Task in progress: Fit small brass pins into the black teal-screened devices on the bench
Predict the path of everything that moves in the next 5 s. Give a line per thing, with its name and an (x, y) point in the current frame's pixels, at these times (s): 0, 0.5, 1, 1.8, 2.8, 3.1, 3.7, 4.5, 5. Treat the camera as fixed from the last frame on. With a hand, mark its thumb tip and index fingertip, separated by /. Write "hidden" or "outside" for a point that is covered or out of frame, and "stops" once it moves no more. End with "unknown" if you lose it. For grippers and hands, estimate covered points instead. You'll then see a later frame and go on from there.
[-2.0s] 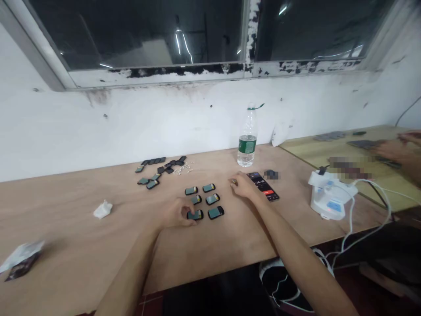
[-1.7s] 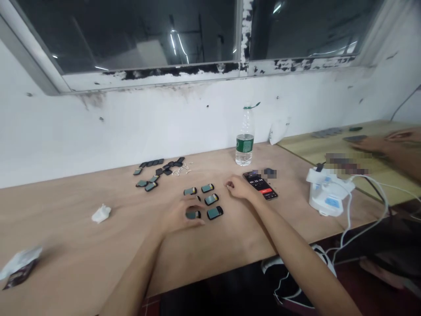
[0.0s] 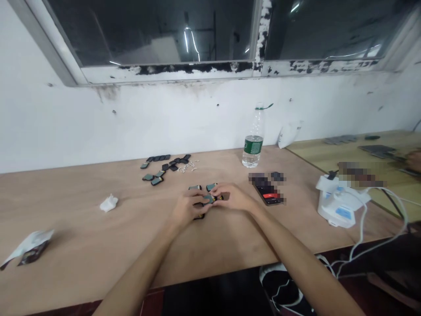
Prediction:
black teal-screened device: (195, 188) (195, 188) (195, 188) (195, 188) (193, 187) (195, 182) (204, 188) (203, 186) (193, 186)
black teal-screened device: (209, 199) (218, 209) (219, 214) stops
small brass pin: (199, 188) (199, 188) (199, 188) (199, 188) (197, 186) (200, 180) (210, 186) (210, 184) (226, 179)
small brass pin: (214, 197) (222, 207) (223, 212) stops
left hand: (210, 203)/(210, 203) (218, 214)/(218, 211) (191, 176)/(191, 184) (194, 183)/(194, 185) (196, 189)/(196, 184) (198, 184)/(196, 182) (206, 191)/(207, 187) (205, 191)/(204, 188) (196, 187)/(192, 187)
right hand: (212, 204)/(211, 200) (221, 183)/(220, 191) (229, 175)/(229, 183) (228, 180)/(231, 189) (233, 176)/(228, 168) (226, 174)/(223, 168) (211, 189)/(210, 184) (210, 187)/(213, 185) (226, 179)/(225, 179)

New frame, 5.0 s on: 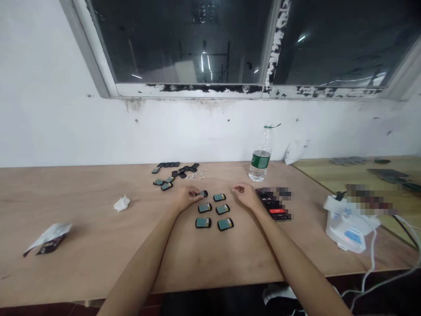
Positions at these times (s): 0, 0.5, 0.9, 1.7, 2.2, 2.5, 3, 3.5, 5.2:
small brass pin: (223, 196) (223, 196) (223, 196) (218, 195) (222, 195) (222, 197) (224, 193) (237, 192) hidden
left hand: (204, 195)/(200, 194) (203, 202)/(199, 193) (216, 197)/(217, 199) (215, 198)/(215, 197) (218, 199)/(220, 197) (220, 202)/(221, 200) (219, 199)/(220, 197) (219, 199)/(218, 198) (218, 207)/(219, 205)
right hand: (233, 190)/(232, 190) (236, 191)/(235, 194) (238, 191)/(236, 194) (235, 188)/(234, 191) (222, 201)/(220, 194) (223, 203)/(223, 197) (225, 194)/(225, 193) (241, 192)/(238, 193) (234, 193)/(230, 191)

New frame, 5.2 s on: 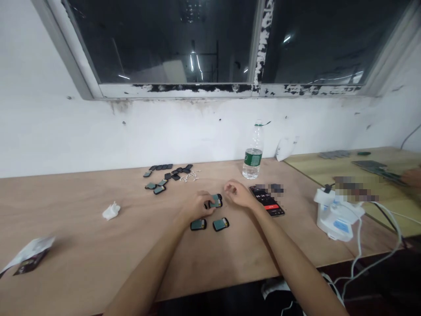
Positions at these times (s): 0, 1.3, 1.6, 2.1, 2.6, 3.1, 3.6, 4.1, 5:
black teal-screened device: (201, 210) (201, 210) (201, 210) (201, 210) (201, 210) (198, 201) (207, 202) (207, 201) (201, 210)
small brass pin: hidden hidden hidden (204, 207) (205, 209) (204, 201) (211, 201) (213, 198) (237, 190)
left hand: (214, 208)/(214, 205) (215, 208)/(216, 205) (218, 213)/(218, 210) (209, 209)/(206, 208) (201, 214)/(201, 209) (205, 204)/(206, 202) (209, 206)/(209, 202) (209, 205)/(209, 202) (201, 214)/(198, 210)
right hand: (229, 192)/(225, 191) (226, 188)/(226, 190) (227, 192)/(226, 195) (232, 184)/(229, 187) (231, 183)/(228, 185) (215, 200)/(215, 197) (213, 207)/(213, 200) (213, 199)/(215, 199) (239, 188)/(237, 191)

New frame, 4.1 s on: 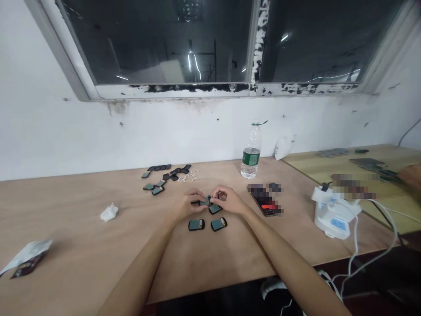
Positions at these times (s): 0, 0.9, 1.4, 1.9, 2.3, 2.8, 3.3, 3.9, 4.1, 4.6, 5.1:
black teal-screened device: (204, 201) (198, 210) (201, 213) stops
black teal-screened device: (196, 225) (196, 225) (197, 223) (198, 216) (199, 210) (200, 206) stops
small brass pin: (210, 198) (235, 190) (235, 192) hidden hidden hidden hidden hidden hidden hidden hidden
small brass pin: (201, 224) (201, 224) (201, 223) (203, 215) (204, 209) (205, 205) (205, 204) (206, 203) stops
left hand: (207, 205)/(206, 202) (199, 214)/(196, 210) (198, 234)/(197, 223) unknown
right hand: (210, 199)/(213, 199) (237, 188)/(235, 191) (239, 179)/(237, 184) (231, 181)/(231, 188) (212, 202)/(210, 202) (206, 213)/(206, 204) (206, 211)/(207, 204) (206, 211)/(207, 203) (206, 210)/(207, 201) (207, 209)/(208, 201) (207, 204)/(207, 201)

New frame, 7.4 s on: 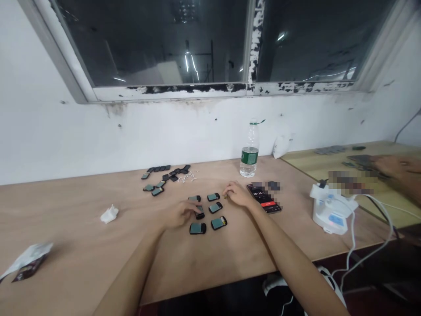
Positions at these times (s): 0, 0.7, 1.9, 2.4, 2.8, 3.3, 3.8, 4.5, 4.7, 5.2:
black teal-screened device: (219, 223) (219, 223) (219, 222) (217, 219) (209, 210) (203, 206) (203, 206) (212, 210) (220, 222) (221, 225)
small brass pin: (223, 221) (223, 221) (223, 220) (221, 217) (214, 208) (208, 203) (208, 203) (221, 183) (234, 186) (235, 190)
left hand: (193, 213)/(201, 214) (197, 215)/(195, 214) (223, 234)/(217, 226) (217, 225)/(217, 223) (210, 213)/(211, 212) (205, 208)/(204, 207) (206, 208)/(204, 207) (214, 215)/(210, 213) (221, 227)/(217, 225) (220, 220)/(216, 215)
right hand: (229, 191)/(222, 197) (229, 197)/(222, 199) (230, 192)/(221, 188) (227, 196)/(220, 189) (221, 189)/(220, 189) (209, 209)/(207, 201) (209, 209)/(210, 203) (220, 187)/(221, 186) (234, 186)/(232, 187) (239, 183)/(237, 187)

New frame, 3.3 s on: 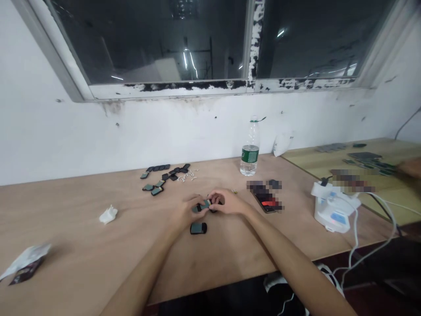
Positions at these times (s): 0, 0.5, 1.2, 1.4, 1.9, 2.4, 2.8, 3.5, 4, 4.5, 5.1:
black teal-screened device: (194, 198) (194, 198) (194, 198) (194, 198) (194, 198) (194, 198) (194, 198) (194, 198) (194, 198) (203, 200) (203, 198)
black teal-screened device: (203, 205) (203, 205) (213, 210) (220, 222) stops
small brass pin: (209, 203) (208, 202) (221, 182) (235, 185) (236, 189) (235, 190) hidden hidden hidden hidden hidden
left hand: (206, 207)/(204, 206) (207, 208)/(204, 207) (215, 214)/(211, 213) (222, 226)/(218, 224) (221, 220)/(217, 214) (194, 196)/(197, 197) (192, 197)/(194, 196) (190, 197)/(192, 190) (194, 201)/(194, 194) (204, 203)/(203, 201) (204, 202)/(203, 198)
right hand: (209, 208)/(207, 201) (210, 208)/(210, 202) (220, 186)/(221, 185) (235, 185)/(233, 185) (240, 182)/(237, 186) (237, 182)/(232, 184) (232, 196)/(221, 188) (233, 198)/(222, 192) (230, 198)/(221, 190) (213, 198)/(213, 191) (208, 204)/(203, 193)

